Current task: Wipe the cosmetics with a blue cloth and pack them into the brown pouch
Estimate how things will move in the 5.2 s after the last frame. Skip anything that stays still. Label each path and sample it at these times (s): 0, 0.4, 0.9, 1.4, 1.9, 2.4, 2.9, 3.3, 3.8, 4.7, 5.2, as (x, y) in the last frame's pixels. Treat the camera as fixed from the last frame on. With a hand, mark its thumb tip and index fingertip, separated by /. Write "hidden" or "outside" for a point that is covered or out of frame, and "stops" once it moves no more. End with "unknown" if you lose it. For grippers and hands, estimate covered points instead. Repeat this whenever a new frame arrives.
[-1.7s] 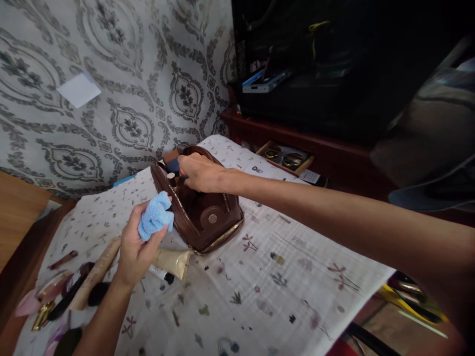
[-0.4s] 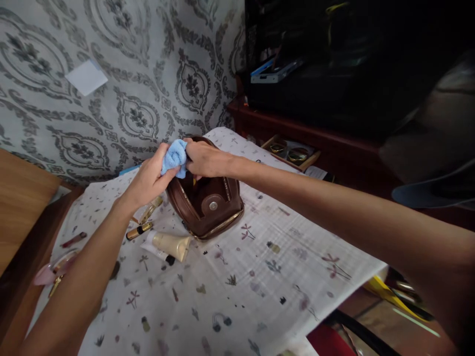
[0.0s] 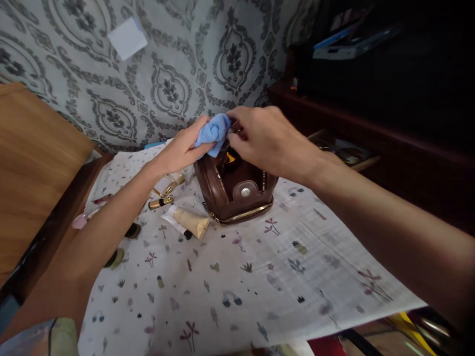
blue cloth: (214, 133) (212, 131) (217, 138) (200, 125) (142, 240) (108, 256) (84, 222) (81, 219) (79, 215) (107, 214) (124, 212)
pink-capped perfume bottle: (80, 222) (80, 222) (80, 222) (80, 222) (80, 222) (80, 222) (80, 222) (80, 222) (94, 217) (119, 208) (117, 204)
left hand: (215, 144)/(209, 136) (211, 144)/(213, 133) (215, 147)/(219, 135) (203, 138)/(202, 130) (137, 250)/(143, 234) (109, 265)/(112, 254) (87, 232)/(84, 217) (91, 226)/(94, 215) (87, 218)/(74, 210) (110, 210)/(113, 194) (131, 219)/(127, 207)

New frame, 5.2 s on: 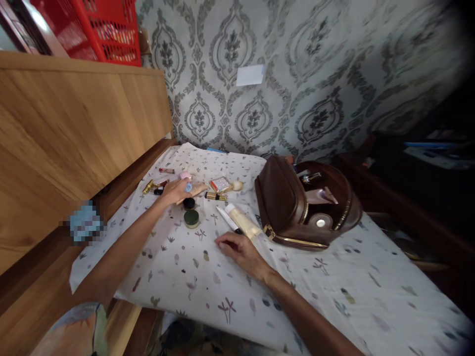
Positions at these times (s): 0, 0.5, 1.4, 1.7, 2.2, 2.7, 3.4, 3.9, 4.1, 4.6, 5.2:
blue cloth: (188, 187) (166, 179) (199, 187) (202, 196) (208, 213) (185, 212) (205, 232) (221, 229) (214, 231) (211, 222) (210, 230)
pink-capped perfume bottle: (186, 178) (188, 179) (204, 191) (204, 206) (216, 225) (213, 225) (219, 231) (226, 232) (224, 233) (222, 230) (228, 225)
peach cosmetic tube: (194, 192) (173, 181) (169, 182) stops
left hand: (191, 195)/(190, 185) (172, 180)/(167, 177) (205, 184)/(204, 185) (212, 193)/(211, 192) (213, 205)/(214, 202) (184, 212)/(190, 206) (215, 215)/(215, 219) (219, 226)/(228, 222) (219, 232)/(229, 227) (218, 219)/(220, 219) (224, 234)/(222, 215)
right hand: (218, 243)/(214, 245) (220, 242)/(214, 244) (222, 243)/(215, 244) (227, 238)/(220, 234) (219, 236)/(222, 214) (207, 234)/(215, 213) (213, 242)/(217, 224) (214, 240)/(219, 222) (214, 240)/(218, 223) (215, 241)/(220, 221) (218, 236)/(227, 210)

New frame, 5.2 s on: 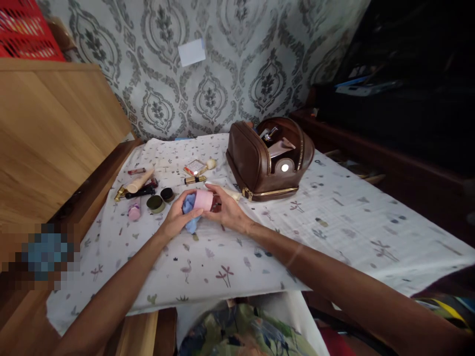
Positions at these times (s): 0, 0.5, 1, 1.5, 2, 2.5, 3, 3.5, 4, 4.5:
left hand: (203, 209)/(199, 193) (197, 203)/(190, 189) (197, 210)/(204, 200) (186, 194)/(187, 200) (202, 205)/(203, 203) (189, 195)/(189, 197) (208, 220)/(198, 186) (206, 219)/(199, 195) (207, 220)/(200, 195) (204, 216)/(200, 194)
right hand: (199, 213)/(203, 187) (203, 205)/(208, 185) (201, 217)/(204, 199) (200, 222)/(200, 199) (205, 209)/(210, 189) (199, 211)/(200, 192) (198, 211)/(200, 200) (202, 206)/(200, 205) (204, 199)/(204, 206) (208, 195)/(203, 204)

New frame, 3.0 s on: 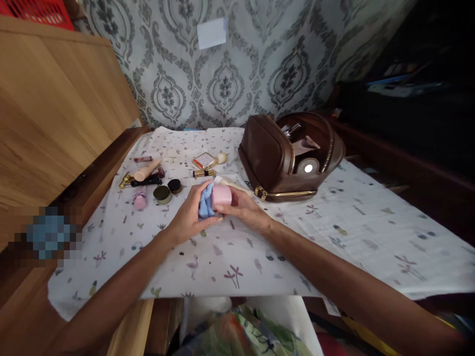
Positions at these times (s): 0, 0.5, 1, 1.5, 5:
blue cloth: (206, 202) (203, 206) (205, 207) (204, 208) (286, 128)
left hand: (220, 216)/(212, 180) (217, 216)/(212, 190) (218, 216)/(213, 190) (216, 212)/(213, 188) (281, 123)/(278, 131)
right hand: (213, 206)/(212, 195) (217, 201)/(213, 200) (220, 194)/(216, 202) (224, 190)/(216, 200) unknown

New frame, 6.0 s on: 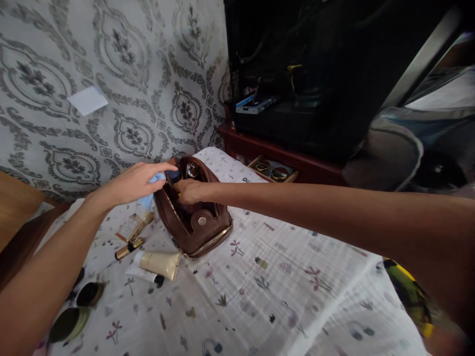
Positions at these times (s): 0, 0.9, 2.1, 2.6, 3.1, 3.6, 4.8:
blue cloth: (152, 188) (150, 187) (153, 300) (151, 302) (148, 305) (126, 277) (135, 287)
cream tube with white cap: (158, 263) (158, 263) (158, 263) (158, 263) (158, 263) (148, 263) (156, 273)
left hand: (164, 180)/(175, 172) (163, 174)/(167, 168) (156, 277)/(166, 275) (155, 281)/(166, 280) (144, 278)/(154, 275) (125, 272)/(132, 252) (134, 270)/(142, 262)
right hand: (177, 205)/(176, 200) (176, 203)/(176, 202) (193, 196)/(188, 196) (187, 206)/(188, 205) (189, 205)/(194, 203) (161, 286)/(144, 273) (154, 290)/(147, 268)

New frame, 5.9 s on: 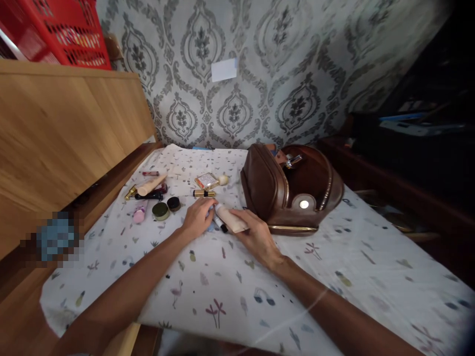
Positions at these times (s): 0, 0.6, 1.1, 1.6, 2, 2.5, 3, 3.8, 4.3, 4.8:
blue cloth: (213, 221) (212, 219) (207, 210) (204, 183) (201, 193) (190, 196) (193, 220) (190, 217) (182, 229) (208, 220)
cream tube with white cap: (231, 219) (234, 220) (235, 212) (219, 199) stops
square gold-edged compact: (207, 181) (207, 181) (207, 181) (207, 181) (209, 180) (200, 182) (209, 215) (206, 215) (204, 223) (195, 220)
left hand: (211, 208)/(219, 206) (211, 208)/(217, 204) (210, 199)/(215, 197) (208, 176)/(208, 173) (212, 188)/(205, 176) (203, 189)/(195, 176) (203, 234)/(199, 202) (186, 213)/(197, 204) (180, 225)/(188, 217) (211, 244)/(226, 232)
right hand: (232, 225)/(227, 212) (231, 235)/(225, 211) (224, 243)/(227, 210) (231, 233)/(227, 214) (226, 235)/(222, 216) (224, 212)/(212, 205) (214, 217)/(214, 210) (210, 224)/(208, 210) (203, 234)/(204, 217) (208, 235)/(207, 237)

